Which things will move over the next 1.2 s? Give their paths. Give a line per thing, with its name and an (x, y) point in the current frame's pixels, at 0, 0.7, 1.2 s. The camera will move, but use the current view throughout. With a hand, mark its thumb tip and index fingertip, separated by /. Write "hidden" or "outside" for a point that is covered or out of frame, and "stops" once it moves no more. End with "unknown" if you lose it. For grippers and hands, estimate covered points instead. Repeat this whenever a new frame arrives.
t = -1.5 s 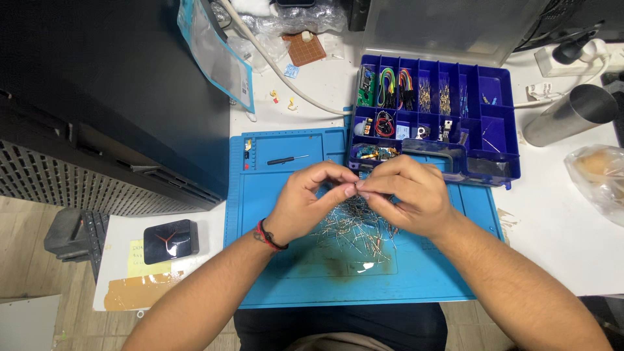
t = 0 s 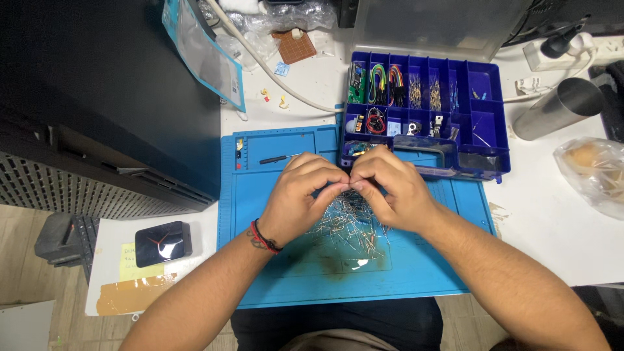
right hand: (352, 179)/(350, 183) (366, 167)/(364, 161) (354, 176)/(352, 177)

